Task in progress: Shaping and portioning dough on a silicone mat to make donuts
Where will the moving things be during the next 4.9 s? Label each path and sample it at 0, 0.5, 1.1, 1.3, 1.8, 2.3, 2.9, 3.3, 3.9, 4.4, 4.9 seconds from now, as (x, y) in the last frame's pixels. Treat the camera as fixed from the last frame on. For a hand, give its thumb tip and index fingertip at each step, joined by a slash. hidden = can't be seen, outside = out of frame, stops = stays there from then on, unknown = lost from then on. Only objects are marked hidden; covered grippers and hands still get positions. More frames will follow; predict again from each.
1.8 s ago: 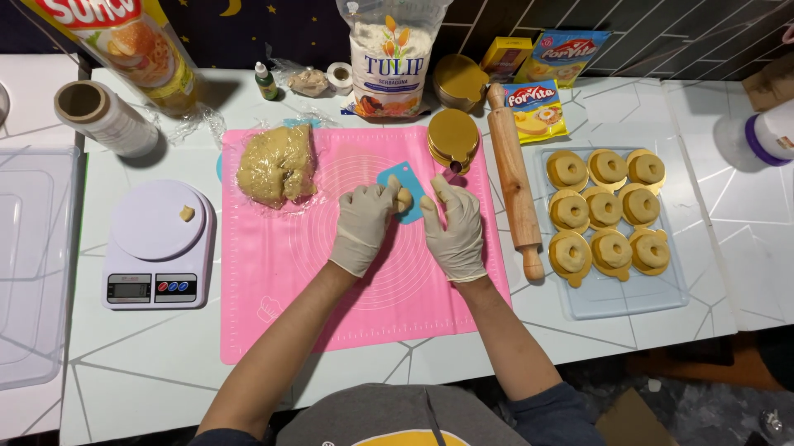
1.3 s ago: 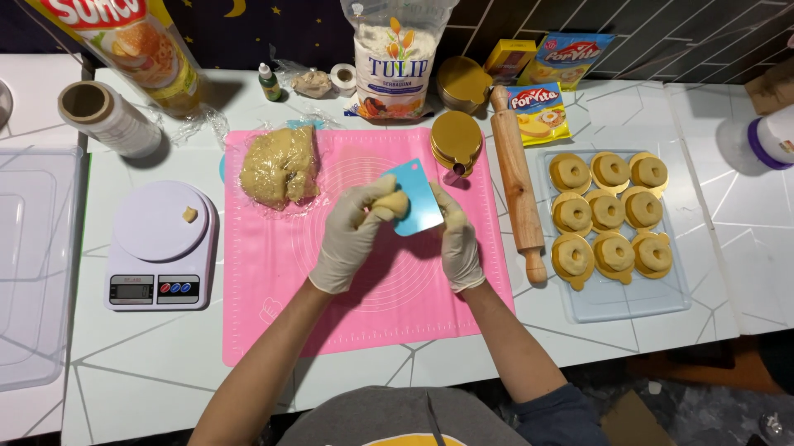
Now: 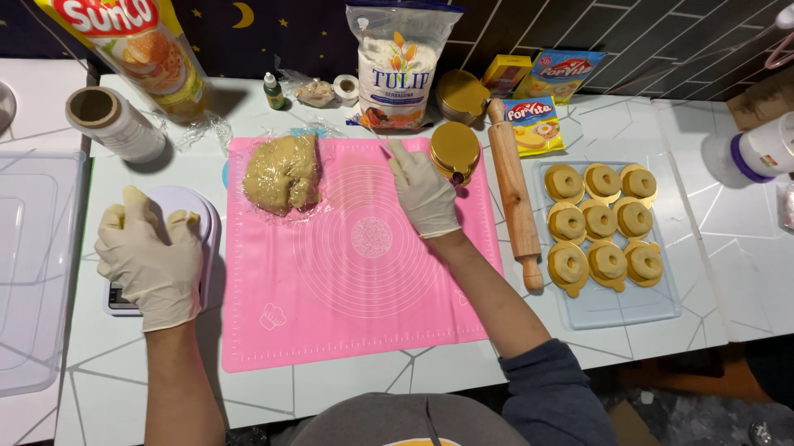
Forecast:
blue plastic dough scraper: (388, 154) (319, 149) stops
donut-sized dough portion: (151, 203) (143, 221) (259, 207) (365, 231) (373, 234) (373, 238) (376, 240) (377, 239) stops
left hand: (175, 218)/(153, 212) (175, 205)/(139, 212) (273, 193)/(250, 179) (379, 236)/(386, 223) (373, 239)/(375, 210) (360, 249)/(364, 207) (368, 258)/(372, 217) (365, 260)/(375, 219) (368, 252)/(370, 224) (365, 256)/(371, 220) (366, 243)/(371, 228)
right hand: (394, 164)/(394, 139) (335, 185)/(335, 154) (415, 215)/(414, 198) (412, 215)/(411, 200) (405, 222)/(404, 207) (390, 239)/(390, 235) (374, 259)/(379, 225) (370, 256)/(379, 225) (369, 253)/(378, 222) (374, 249)/(385, 221) (379, 246)/(381, 238)

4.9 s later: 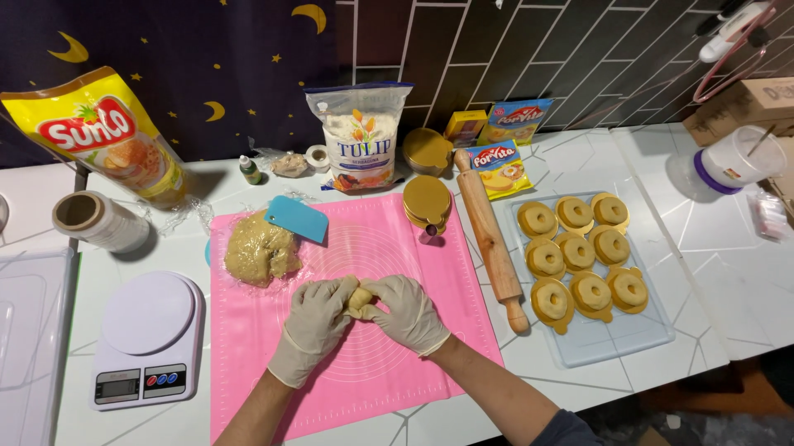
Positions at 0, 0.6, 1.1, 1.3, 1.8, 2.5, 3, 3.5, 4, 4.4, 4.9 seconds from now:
donut-sized dough portion: (360, 299) (367, 307) (378, 305) (375, 307) (364, 315) (342, 330) stops
wooden rolling pin: (489, 237) (489, 237) (481, 218) (479, 210) (424, 236) (357, 294) (359, 308) (363, 332) (357, 314) (355, 293) (355, 321)
left hand: (349, 304)/(352, 289) (367, 313)/(370, 276) (390, 295)/(383, 274) (387, 303)/(390, 288) (385, 318)/(384, 300) (333, 303)/(323, 267) (336, 328)/(322, 296) (336, 351)/(330, 313) (330, 332)/(325, 293) (329, 306)/(317, 278) (324, 338)/(317, 301)
right hand: (359, 308)/(361, 300) (365, 309)/(367, 288) (473, 249)/(515, 228) (473, 246)/(496, 237) (428, 282)/(459, 240) (370, 301)/(370, 258) (371, 315)/(372, 280) (374, 349)/(379, 311) (369, 321)/(373, 283) (369, 278)/(367, 250) (375, 328)/(374, 291)

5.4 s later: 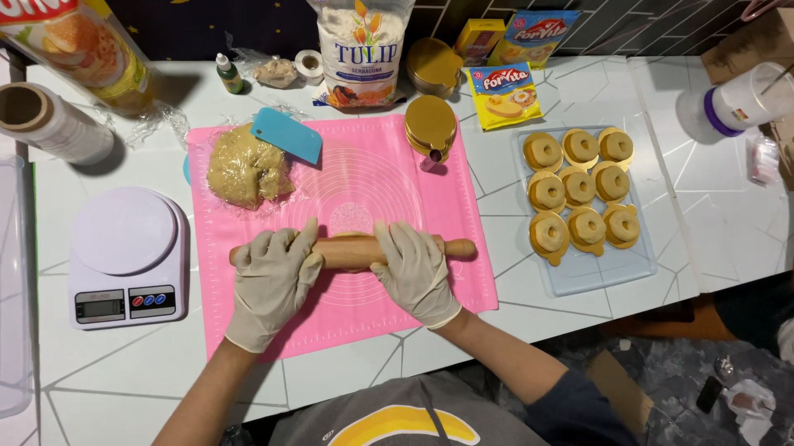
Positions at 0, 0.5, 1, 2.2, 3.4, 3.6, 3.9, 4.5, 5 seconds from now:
donut-sized dough portion: (352, 251) (353, 241) (359, 248) (320, 228) (345, 213) (349, 223) (345, 236) (322, 229) (325, 212)
wooden rolling pin: (352, 253) (348, 217) (348, 219) (488, 138) (484, 159) stops
left hand: (315, 258)/(315, 223) (351, 254)/(359, 240) (345, 239)/(351, 234) (291, 211)/(292, 210) (343, 213)/(340, 208) (342, 214)/(341, 210) (347, 213)/(347, 214) (323, 198)/(345, 207) (332, 216)/(323, 178)
right hand: (371, 265)/(377, 225) (371, 213)/(369, 189) (367, 243)/(378, 202) (473, 171)/(505, 155) (369, 191)/(372, 191) (374, 188)/(378, 190) (349, 212)/(350, 196) (321, 250)/(318, 224) (353, 213)/(356, 186)

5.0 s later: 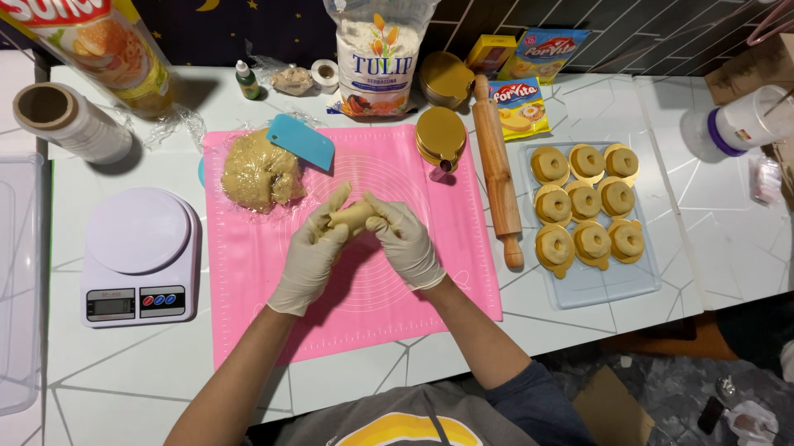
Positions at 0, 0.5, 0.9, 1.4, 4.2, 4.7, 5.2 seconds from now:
donut-sized dough portion: (354, 218) (351, 232) (335, 234) (363, 241) (368, 255) (352, 246) (350, 249)
left hand: (347, 222)/(339, 186) (343, 238)/(343, 189) (359, 231)/(354, 216) (366, 234)/(372, 244) (344, 257)/(343, 204) (332, 255)/(328, 191) (347, 255)/(324, 191)
right hand: (368, 220)/(371, 194) (359, 234)/(354, 216) (346, 239)/(356, 234) (354, 244)/(338, 190) (381, 237)/(376, 190) (399, 242)/(386, 180) (369, 268)/(361, 209)

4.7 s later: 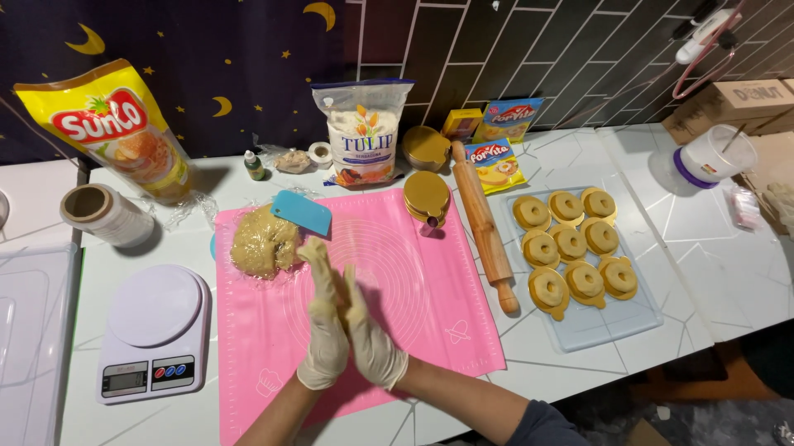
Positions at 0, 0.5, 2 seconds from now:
left hand: (324, 310)/(319, 254) (338, 310)/(317, 254) (298, 280)/(307, 243)
right hand: (383, 293)/(369, 240) (358, 320)/(349, 267) (355, 351)/(335, 290)

